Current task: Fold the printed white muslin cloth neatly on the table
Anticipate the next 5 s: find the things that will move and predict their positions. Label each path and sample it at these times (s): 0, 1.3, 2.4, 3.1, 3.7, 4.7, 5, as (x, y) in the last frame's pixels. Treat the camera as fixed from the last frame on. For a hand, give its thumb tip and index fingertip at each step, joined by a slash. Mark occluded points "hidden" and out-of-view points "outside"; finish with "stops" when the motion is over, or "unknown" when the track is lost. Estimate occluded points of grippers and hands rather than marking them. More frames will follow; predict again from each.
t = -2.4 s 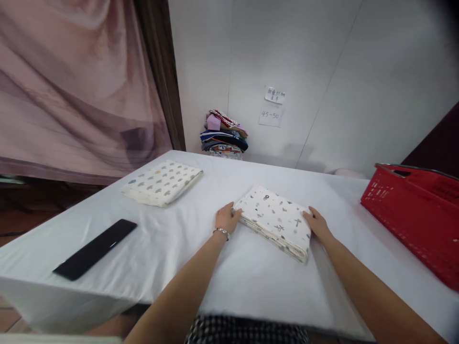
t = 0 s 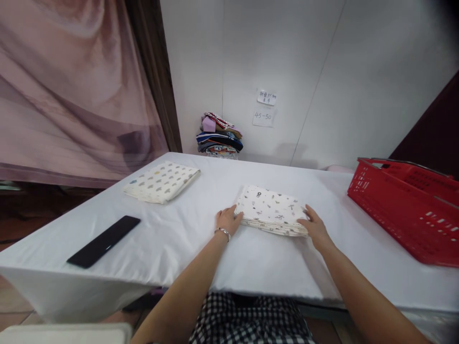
left hand: (241, 213)/(237, 206) (235, 208)/(235, 220) (235, 209)/(234, 219) (237, 214)/(235, 217) (236, 214)/(235, 218) (235, 213)/(234, 216) (236, 212)/(234, 214)
right hand: (297, 219)/(304, 207) (246, 234)/(243, 217) (242, 213)/(237, 206) (243, 202)/(242, 203) (241, 196)/(240, 191) (257, 230)/(252, 215) (248, 230)/(244, 214)

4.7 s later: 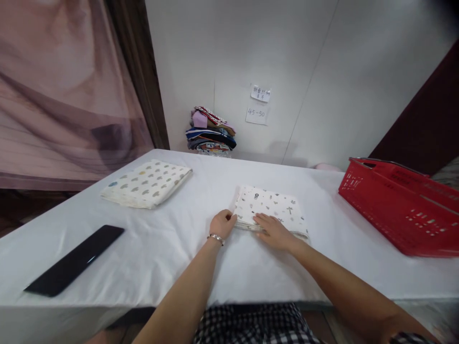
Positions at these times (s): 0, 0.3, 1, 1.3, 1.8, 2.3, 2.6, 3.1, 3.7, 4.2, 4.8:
left hand: (234, 216)/(233, 220) (235, 216)/(232, 217) (234, 216)/(233, 216) (234, 216)/(233, 217) (235, 216)/(233, 217) (246, 225)/(247, 217) (245, 224)/(248, 220) (247, 225)/(249, 221) (252, 228)/(253, 222) (261, 232)/(265, 221) (259, 230)/(264, 220)
right hand: (258, 234)/(252, 218) (249, 234)/(244, 218) (245, 235)/(240, 218) (246, 236)/(240, 219) (269, 234)/(262, 224) (268, 235)/(262, 224) (270, 231)/(263, 225) (272, 229)/(264, 226) (270, 230)/(263, 225) (302, 234)/(297, 227) (306, 239)/(302, 228)

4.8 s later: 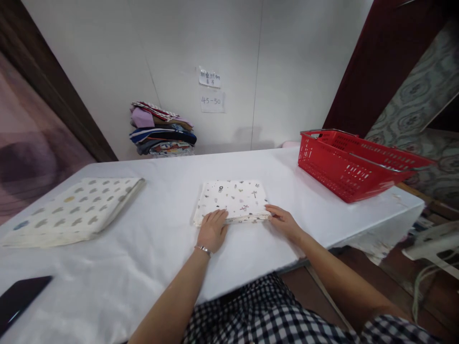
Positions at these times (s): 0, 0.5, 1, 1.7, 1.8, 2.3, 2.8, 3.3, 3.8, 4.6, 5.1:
left hand: (226, 224)/(229, 213) (225, 224)/(229, 213) (225, 225)/(229, 213) (225, 224)/(230, 213) (225, 224)/(230, 213) (225, 225)/(229, 214) (225, 224)/(229, 214) (225, 225)/(230, 214) (225, 225)/(229, 214) (226, 225)/(229, 215) (214, 217)/(217, 219)
right hand: (270, 218)/(265, 210) (268, 215)/(265, 211) (270, 212)/(267, 212) (267, 214)/(263, 214) (267, 214)/(263, 215) (266, 213)/(261, 215) (269, 219)/(265, 222) (270, 221)/(266, 224) (258, 224)/(253, 212) (248, 199)/(249, 193) (253, 196)/(258, 185)

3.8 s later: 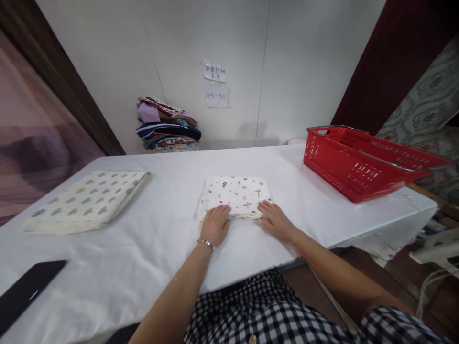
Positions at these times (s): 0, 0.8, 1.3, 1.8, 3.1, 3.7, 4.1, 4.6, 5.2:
left hand: (227, 219)/(232, 209) (229, 220)/(232, 210) (217, 212)/(220, 214) (209, 199)/(205, 193) (212, 205)/(209, 205) stops
right hand: (260, 220)/(255, 208) (251, 195)/(252, 188) (256, 192)/(261, 181) (257, 192)/(262, 182) (260, 188)/(264, 176) (232, 206)/(229, 200) (229, 206)/(226, 202) (220, 215)/(217, 207) (223, 226)/(217, 215)

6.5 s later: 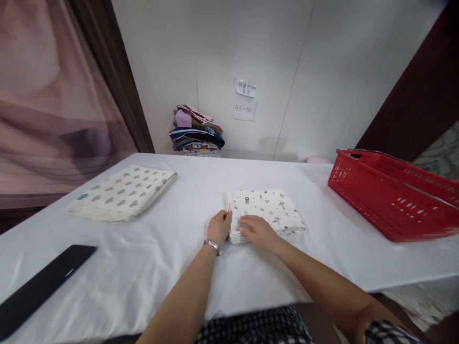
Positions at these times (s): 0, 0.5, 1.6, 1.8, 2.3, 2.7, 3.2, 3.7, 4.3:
right hand: (240, 229)/(242, 234) (238, 227)/(236, 230) (239, 215)/(236, 205) (251, 211)/(248, 202) (272, 208)/(270, 201) (276, 207)/(275, 200) (277, 210)/(276, 202) stops

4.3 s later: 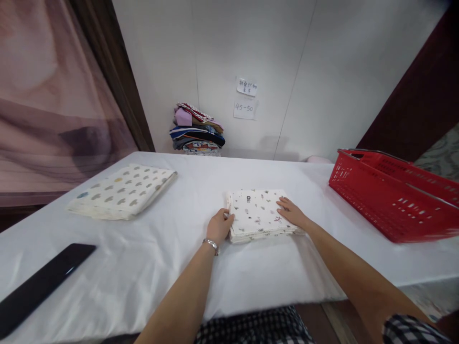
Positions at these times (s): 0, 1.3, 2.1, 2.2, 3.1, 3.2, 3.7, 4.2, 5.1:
right hand: (278, 210)/(276, 203) (278, 209)/(278, 202) (271, 209)/(271, 199) (271, 209)/(271, 200) (235, 196)/(238, 202) (230, 198)/(235, 205) (229, 201)/(232, 208) (230, 200)/(227, 200) (296, 214)/(294, 216)

